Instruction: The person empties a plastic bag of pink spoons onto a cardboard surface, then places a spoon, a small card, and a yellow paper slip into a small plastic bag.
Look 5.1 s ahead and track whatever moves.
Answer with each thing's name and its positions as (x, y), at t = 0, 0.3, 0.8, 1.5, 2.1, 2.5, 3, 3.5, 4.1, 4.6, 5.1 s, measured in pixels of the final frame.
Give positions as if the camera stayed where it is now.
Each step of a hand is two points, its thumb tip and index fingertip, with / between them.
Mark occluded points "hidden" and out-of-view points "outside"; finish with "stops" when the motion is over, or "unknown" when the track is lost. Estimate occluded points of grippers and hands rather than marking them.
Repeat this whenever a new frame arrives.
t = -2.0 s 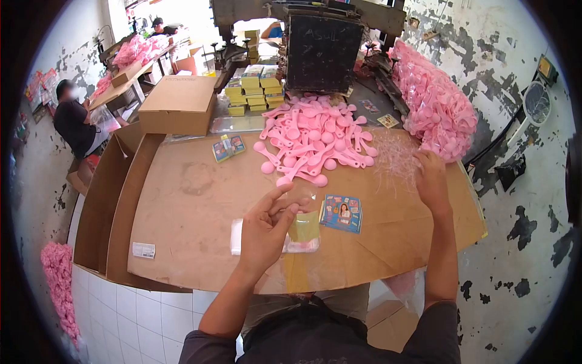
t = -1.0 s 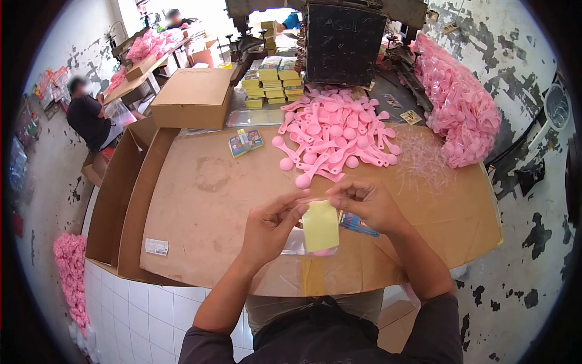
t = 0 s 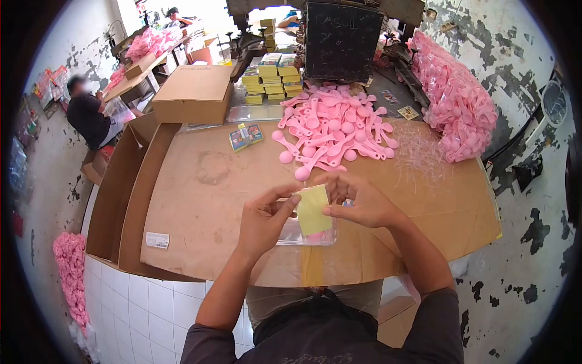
clear packet with card and pink spoon: (314, 211) (275, 226) hidden hidden hidden hidden hidden hidden hidden hidden hidden
stack of clear plastic bags: (292, 232) (292, 232) (292, 232) (290, 218) (287, 222) stops
small clear plastic bag: hidden hidden hidden (292, 215) (282, 200) (287, 201) (292, 209) (287, 208) (286, 210) (293, 221) (317, 210)
blue picture card with yellow back: (359, 209) (359, 209) (361, 204) (318, 234) (315, 225) (318, 174) (301, 187) (281, 199) (278, 202) (295, 220) (317, 220)
pink plastic spoon: hidden hidden hidden hidden hidden hidden hidden (324, 162) (313, 182) (292, 220) hidden
left hand: (297, 199)/(298, 186) (264, 220)/(262, 208) (280, 209)/(281, 187) (290, 204)/(289, 196) (273, 188)/(275, 183) (287, 193)/(283, 176) (298, 207)/(295, 181) (284, 190)/(286, 181) (287, 193)/(289, 184) (293, 201)/(304, 192) (321, 210)/(322, 188)
right hand: (325, 210)/(315, 186) (322, 210)/(315, 192) (369, 200)/(368, 187) (328, 234)/(327, 228) (327, 223)/(318, 216) (331, 177)/(327, 165) (317, 188)/(311, 176) (316, 162)/(309, 154) (325, 170)/(321, 167) (317, 202)/(307, 193) (324, 197)/(319, 188)

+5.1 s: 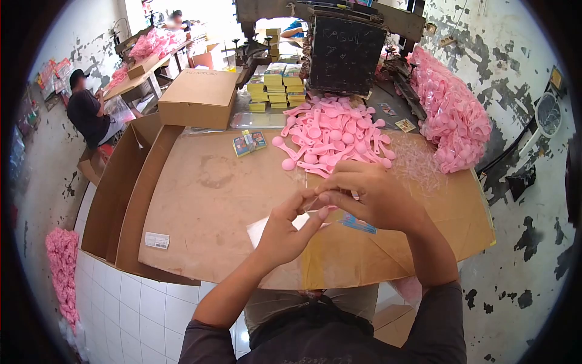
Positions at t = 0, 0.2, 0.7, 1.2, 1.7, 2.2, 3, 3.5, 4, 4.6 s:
small clear plastic bag: (323, 213) (330, 216) (323, 233) (321, 228) (330, 228) (328, 220) (326, 229) (285, 232) hidden hidden
blue picture card with yellow back: (333, 216) (334, 222) (326, 239) (321, 235) (331, 231) (328, 221) (326, 229) (285, 230) hidden hidden
pink plastic spoon: hidden hidden hidden hidden hidden (327, 239) (324, 250) (292, 258) hidden hidden
blue picture card with yellow back: (360, 223) (360, 223) (360, 223) (360, 223) (360, 223) (360, 223) (360, 223) (360, 223) (361, 211) (320, 225)
left hand: (326, 213)/(327, 193) (330, 210)/(332, 196) (328, 210)/(324, 197) (320, 208)/(320, 194) (322, 201)/(324, 196) (310, 207)/(313, 196) (310, 215)/(310, 203) (271, 228)/(271, 214) (296, 208)/(289, 193) (300, 206)/(296, 201)
right hand: (330, 200)/(326, 192) (333, 195)/(329, 187) (329, 203)/(323, 192) (425, 157)/(420, 156) (341, 216)/(335, 196) (341, 204)/(336, 198) (342, 210)/(336, 202) (329, 213)/(324, 201) (369, 207)/(369, 196) (326, 224)/(321, 217)

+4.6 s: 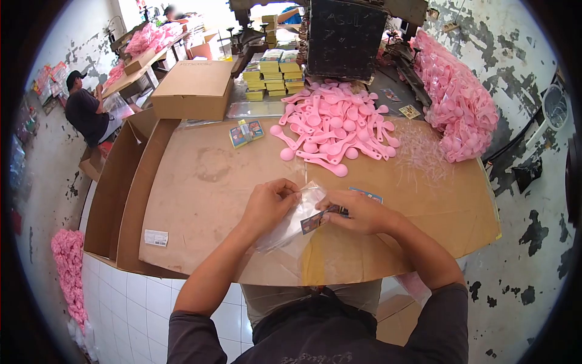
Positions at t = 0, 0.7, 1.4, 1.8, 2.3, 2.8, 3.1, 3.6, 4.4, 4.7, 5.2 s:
small clear plastic bag: (296, 211) (293, 198) (289, 207) (294, 210) (302, 217) (297, 221) (306, 209) (331, 221) (332, 218) (326, 222) (328, 217)
blue picture card with yellow back: (320, 219) (327, 176) (285, 202) (290, 202) (303, 212) (294, 217) (308, 222) (337, 234) (332, 235) (331, 235) (335, 227)
pink plastic spoon: hidden hidden (326, 147) (322, 148) (320, 168) (294, 226) hidden hidden hidden hidden hidden
left hand: (299, 199)/(295, 193) (301, 194)/(296, 168) (296, 187)/(298, 176) (297, 189)/(298, 178) (308, 197)/(311, 189) (304, 194)/(313, 184) (307, 202)/(312, 171) (327, 206)/(334, 191) (332, 215)/(329, 181) (323, 203)/(330, 185) (324, 198)/(328, 183)
right hand: (326, 218)/(322, 210) (343, 174)/(335, 155) (324, 158)/(320, 151) (325, 162)/(321, 149) (322, 171)/(327, 132) (327, 176)/(315, 166) (334, 191)/(322, 187) (343, 185)/(338, 171) (343, 190)/(344, 180) (401, 159)/(403, 161) (393, 182)/(391, 160)

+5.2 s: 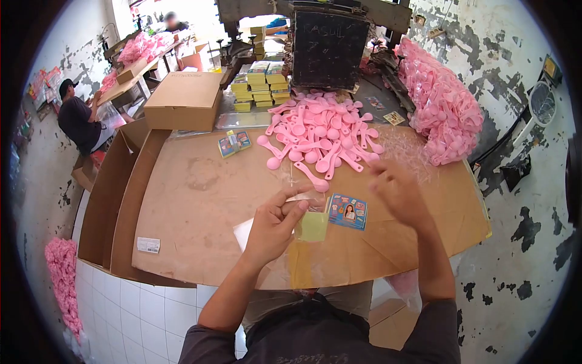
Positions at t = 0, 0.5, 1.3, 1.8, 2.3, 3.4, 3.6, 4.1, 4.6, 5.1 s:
small clear plastic bag: (311, 221) (306, 223) (311, 226) (314, 228) (310, 229) (117, 173) hidden hidden hidden hidden
small clear plastic bag: hidden hidden hidden hidden hidden hidden hidden (286, 216) (280, 205) (286, 213)
blue picture card with yellow back: (347, 211) (347, 211) (347, 211) (347, 211) (347, 211) (347, 211) (347, 211) (345, 208) (314, 177) (310, 189)
left hand: (306, 203)/(311, 189) (282, 188)/(288, 180) (292, 210)/(297, 200) (292, 209)/(299, 203) (296, 216)/(299, 203) (191, 178)/(191, 162) (268, 202)/(261, 181) (286, 207)/(281, 200) (284, 192)/(282, 179) (293, 205)/(292, 186)
right hand: (374, 186)/(371, 166) (320, 222)/(314, 210) (329, 205)/(320, 200) (330, 207)/(322, 202) (326, 213)/(320, 203) (407, 159)/(405, 156) (415, 148)/(414, 139) (355, 210)/(355, 198) (324, 178)/(321, 165) (321, 183)/(318, 170)

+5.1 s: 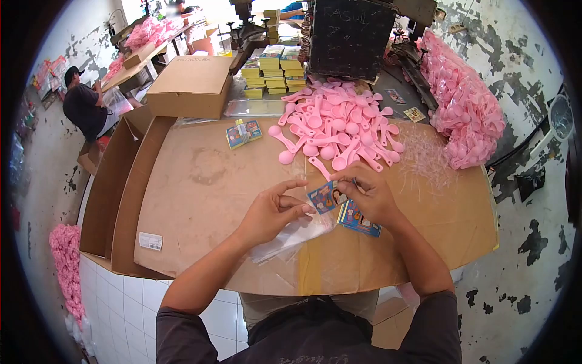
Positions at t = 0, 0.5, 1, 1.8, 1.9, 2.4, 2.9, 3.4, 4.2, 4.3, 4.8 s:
small clear plastic bag: (298, 217) (299, 224) (302, 225) (301, 226) (301, 228) (321, 215) (313, 232) (305, 238) (299, 216) (300, 214) (311, 217)
blue picture card with yellow back: (328, 196) (300, 224) (299, 240) (297, 237) (294, 243) (291, 350) (305, 323) (301, 316) (292, 257) (294, 250) (315, 239)
pink plastic spoon: (319, 167) (326, 177) (326, 169) (302, 228) (300, 231) (296, 240) (292, 249) (288, 259) (301, 247) (302, 246) (309, 240)
left hand: (307, 209)/(307, 187) (306, 209)/(308, 186) (304, 207)/(308, 190) (306, 206)/(312, 195) (306, 210)/(315, 198) (318, 225)/(327, 192) (316, 212)/(316, 186) (320, 216)/(316, 189) (298, 195)/(303, 174) (299, 192)/(301, 169) (304, 191)/(303, 169)
right hand: (339, 186)/(337, 171) (326, 183)/(320, 180) (326, 170)/(321, 154) (332, 186)/(319, 173) (331, 190)/(318, 185) (338, 200)/(339, 191) (323, 200)/(322, 189) (330, 200)/(333, 192) (438, 143)/(434, 134) (454, 152)/(454, 138) (323, 204)/(315, 187)

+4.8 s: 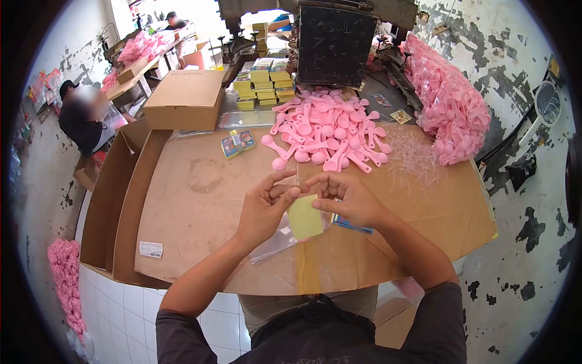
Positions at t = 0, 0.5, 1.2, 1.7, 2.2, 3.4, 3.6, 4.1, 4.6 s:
small clear plastic bag: (305, 216) (312, 219) (313, 218) (258, 176) hidden hidden hidden hidden hidden
blue picture card with yellow back: (305, 217) (312, 218) (313, 218) (257, 172) hidden hidden hidden hidden hidden
pink plastic spoon: (305, 238) (309, 242) (310, 241) (273, 201) hidden hidden hidden hidden hidden
blue picture card with yellow back: (353, 223) (353, 223) (353, 223) (353, 223) (354, 214) (323, 201) (316, 214) (291, 218) (293, 220)
pink plastic spoon: hidden hidden hidden hidden hidden hidden (357, 161) (361, 159) (334, 181)
left hand: (296, 191)/(295, 172) (297, 199)/(302, 191) (294, 203)/(302, 195) (245, 178)/(251, 170) (291, 216)/(287, 200) (298, 209)/(298, 192) (304, 220)/(306, 198) (293, 204)/(296, 191) (297, 208)/(299, 194)
right hand: (316, 203)/(307, 187) (324, 197)/(317, 192) (325, 200)/(318, 188) (339, 185)/(333, 172) (360, 211)/(360, 199) (330, 197)/(327, 186) (320, 205)/(316, 192) (364, 160)/(369, 157) (359, 164)/(356, 157)

